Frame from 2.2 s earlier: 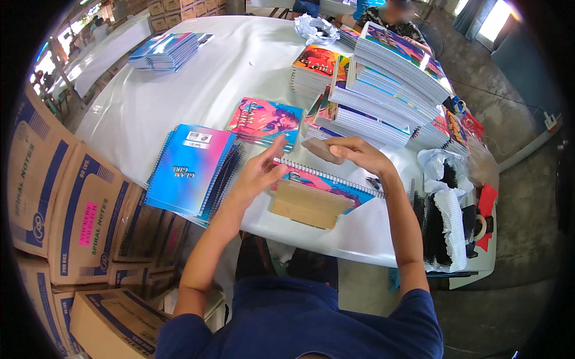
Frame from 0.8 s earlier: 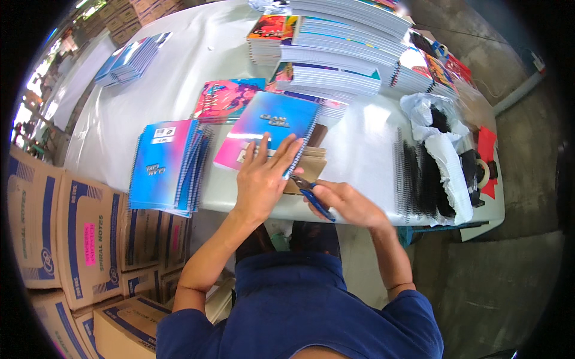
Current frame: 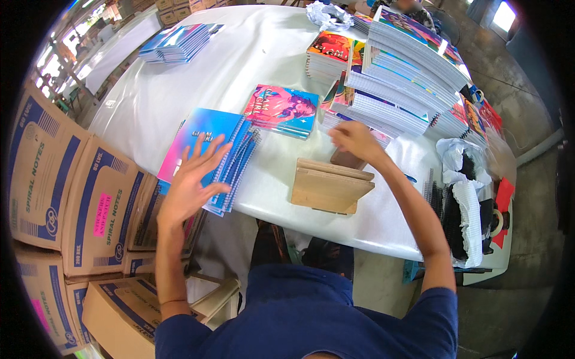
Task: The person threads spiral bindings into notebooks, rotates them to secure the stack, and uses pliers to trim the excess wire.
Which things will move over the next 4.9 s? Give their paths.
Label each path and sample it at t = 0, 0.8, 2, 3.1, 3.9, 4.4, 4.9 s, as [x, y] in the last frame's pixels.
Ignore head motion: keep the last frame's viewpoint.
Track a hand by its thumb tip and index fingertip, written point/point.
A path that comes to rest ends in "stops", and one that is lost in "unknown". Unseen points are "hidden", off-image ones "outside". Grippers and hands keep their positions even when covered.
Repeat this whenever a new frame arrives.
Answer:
pink and blue Glam Girl notebook: [282, 109] [278, 98] [332, 167] [333, 170] stops
flat brown pad: [347, 159] [347, 159] [347, 159] [347, 159] [347, 159] [348, 155] [373, 154]
black spiral coil: hidden hidden hidden [399, 178] [394, 183] [398, 198] [395, 188]
left hand: [228, 193]/[231, 149] [258, 132]/[252, 102] [267, 164]/[264, 131] [379, 183]/[389, 157] [379, 186]/[390, 162] [381, 202]/[393, 171] [376, 189]/[394, 143]
right hand: [331, 133]/[338, 140] [291, 98]/[296, 100] [413, 172]/[412, 172] [393, 183]/[389, 174] [395, 188]/[400, 182] [354, 173]/[350, 155] [371, 161]/[364, 151]

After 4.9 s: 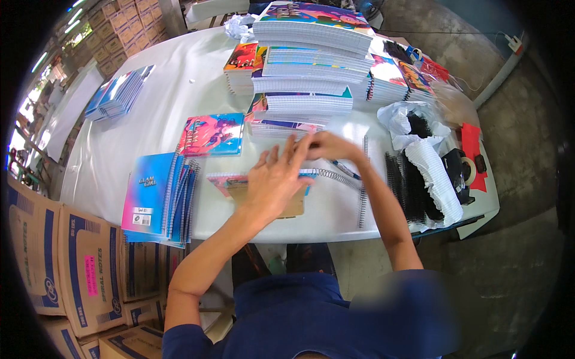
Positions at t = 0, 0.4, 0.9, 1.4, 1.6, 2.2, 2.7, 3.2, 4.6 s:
pink and blue Glam Girl notebook: [256, 182] [263, 179] [263, 179] [269, 177] [268, 177] [277, 178] [285, 183] stops
flat brown pad: [307, 148] [319, 162] [317, 162] [308, 153] [305, 153] [298, 160] [306, 156] [306, 153] [272, 155]
black spiral coil: [331, 175] [334, 172] [329, 174] [322, 166] [323, 167] [306, 170] [311, 176] [300, 172] [288, 171]
left hand: [313, 182]/[313, 132] [308, 180]/[299, 124] [302, 178]/[291, 122] [283, 179]/[273, 126] [280, 179]/[270, 128] [269, 180]/[260, 135] [270, 182]/[264, 141] [262, 177]/[224, 142] [242, 170]/[235, 147]
right hand: [308, 155]/[301, 147] [333, 159]/[315, 156] [336, 158]/[315, 158] [321, 156]/[306, 156] [317, 156]/[304, 158] [292, 163]/[282, 162] [327, 160]/[299, 156] [298, 165]/[288, 161] [270, 156]/[269, 155]

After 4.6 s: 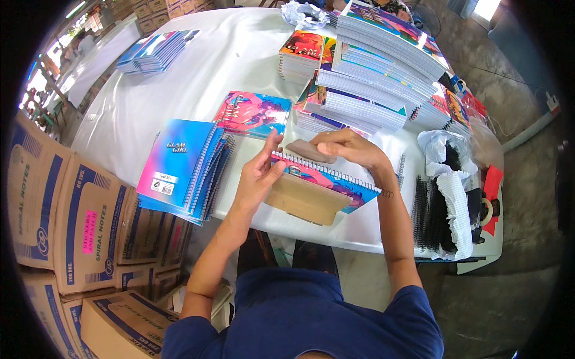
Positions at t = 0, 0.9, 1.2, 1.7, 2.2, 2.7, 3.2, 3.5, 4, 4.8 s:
pink and blue Glam Girl notebook: [323, 180] [302, 161] [303, 160] [300, 159] [169, 102] [167, 127] [182, 159] [177, 155] stops
pink and blue Glam Girl notebook: [252, 114] [252, 114] [252, 114] [252, 114] [252, 114] [252, 114] [256, 114] [254, 102] [272, 91] [323, 176]
blue-handled pliers: hidden [370, 195] [345, 224] [341, 217] [371, 178] stops
flat brown pad: [311, 151] [331, 159] stops
black spiral coil: [331, 172] [335, 175] [338, 174] [337, 173] [170, 85] [152, 114] [153, 150] [156, 144] stops
left hand: [285, 160]/[279, 135] [322, 204]/[331, 173] [322, 202]/[333, 171] [306, 191]/[330, 163] [134, 126]/[133, 90] [134, 112]/[149, 97] [166, 162]/[164, 132] [173, 142]/[162, 108] [222, 96]/[229, 74] [294, 172]/[286, 133]
right hand: [316, 152]/[311, 151] [363, 204]/[369, 184] [339, 228]/[343, 205] [349, 214]/[336, 212] [361, 170]/[376, 150] [205, 143]/[187, 122] [275, 115]/[278, 96] [275, 101]/[277, 85] [324, 99]/[330, 66] [346, 203]/[348, 186]

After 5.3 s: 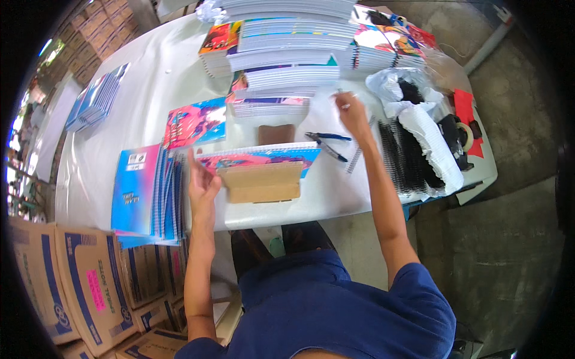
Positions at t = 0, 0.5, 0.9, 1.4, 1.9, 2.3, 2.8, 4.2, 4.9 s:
flat brown pad: [276, 135] [276, 135] [276, 135] [276, 135] [276, 135] [276, 135] [276, 135] [303, 141] [281, 138]
black spiral coil: [358, 151] [356, 109] [356, 102] [338, 127] [346, 139] [341, 150] [335, 159] [334, 154] [312, 149]
black spiral coil: [346, 109] [350, 134] stops
left hand: [227, 176]/[199, 148] [215, 165]/[218, 152] [231, 184]/[225, 164] [211, 167]/[195, 137] [322, 159]/[318, 115] [318, 159]/[318, 128] [323, 171]/[328, 139] [300, 165]/[285, 101] [278, 162]/[264, 104]
right hand: [338, 111]/[336, 103] [359, 94]/[360, 90] [365, 100]/[365, 93] [331, 124]/[331, 116] [337, 145]/[331, 132] [331, 156]/[323, 146] [334, 164]/[334, 153] [327, 145]/[309, 139] [308, 131]/[291, 134]

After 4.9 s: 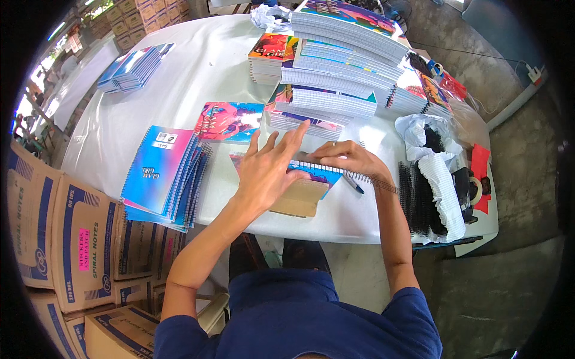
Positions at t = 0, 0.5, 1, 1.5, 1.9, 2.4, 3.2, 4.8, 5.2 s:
pink and blue Glam Girl notebook: [287, 171] [288, 170] [286, 167] [288, 167] [290, 167] [285, 154] [269, 155] [157, 166] [153, 168]
pink and blue Glam Girl notebook: [229, 122] [229, 122] [229, 122] [229, 122] [229, 122] [229, 122] [229, 122] [231, 124] [210, 117]
blue-handled pliers: [352, 182] [352, 182] [352, 182] [352, 182] [352, 182] [352, 182] [322, 210] [359, 164] [359, 164]
flat brown pad: [310, 157] [297, 154] [292, 144] [288, 139] [273, 142] [287, 145] [305, 150] stops
black spiral coil: [346, 173] [327, 168] [305, 163] [298, 161] [291, 159] [296, 141] [308, 164] [175, 159] [185, 168]
left hand: [302, 178]/[305, 122] [287, 174]/[284, 118] [264, 166]/[225, 119] [256, 160]/[235, 131] [255, 159]/[238, 134] [233, 118]/[249, 106] [295, 193]/[300, 162] [180, 197]/[166, 168] [197, 129]/[179, 103]
right hand: [337, 156]/[320, 155] [313, 158]/[305, 157] [317, 134]/[299, 141] [295, 139]/[284, 144] [284, 135]/[278, 147] [312, 160]/[309, 141] [314, 220]/[314, 196] [252, 124]/[251, 109] [273, 101]/[259, 85]

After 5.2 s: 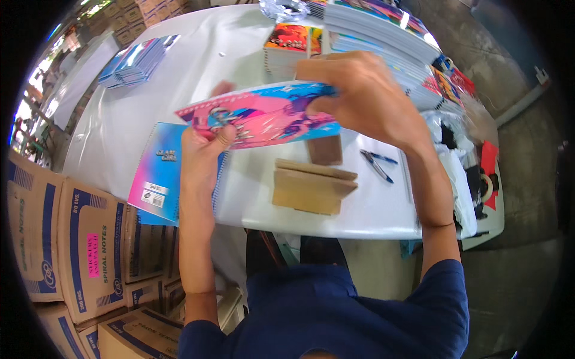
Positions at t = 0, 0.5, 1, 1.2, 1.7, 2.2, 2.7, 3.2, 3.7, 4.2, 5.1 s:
pink and blue Glam Girl notebook: [261, 115] [360, 167] [350, 160] [333, 166] [317, 170] [321, 171] [313, 175] [312, 173] [314, 177] [317, 172] [318, 171]
flat brown pad: [325, 149] [325, 149] [325, 149] [325, 149] [325, 149] [325, 149] [325, 149] [325, 149] [325, 147] [382, 168] [349, 159]
black spiral coil: [406, 173] [406, 173] [406, 173] [406, 173] [406, 173] [405, 159] [415, 183] [417, 188] [410, 196] [411, 184] [390, 176]
cardboard stand: [312, 188] [312, 188] [312, 188] [312, 188] [312, 193] [326, 194] stops
left hand: [228, 124]/[204, 95] [318, 162]/[324, 145] [308, 155]/[314, 134] [293, 162]/[296, 140] [290, 190]/[258, 155] [357, 182]/[363, 132] [359, 183]/[370, 156] [364, 188]/[378, 161] [366, 201]/[385, 166] [353, 187]/[364, 132] [333, 179]/[342, 122]
right hand: [316, 99]/[301, 81] [361, 186]/[362, 177] [357, 186]/[360, 172] [352, 195]/[352, 176] [334, 206]/[344, 173] [390, 146]/[391, 143] [376, 182]/[374, 171] [380, 189]/[383, 180] [336, 160]/[323, 145] [397, 179]/[370, 169] [370, 157]/[354, 158]

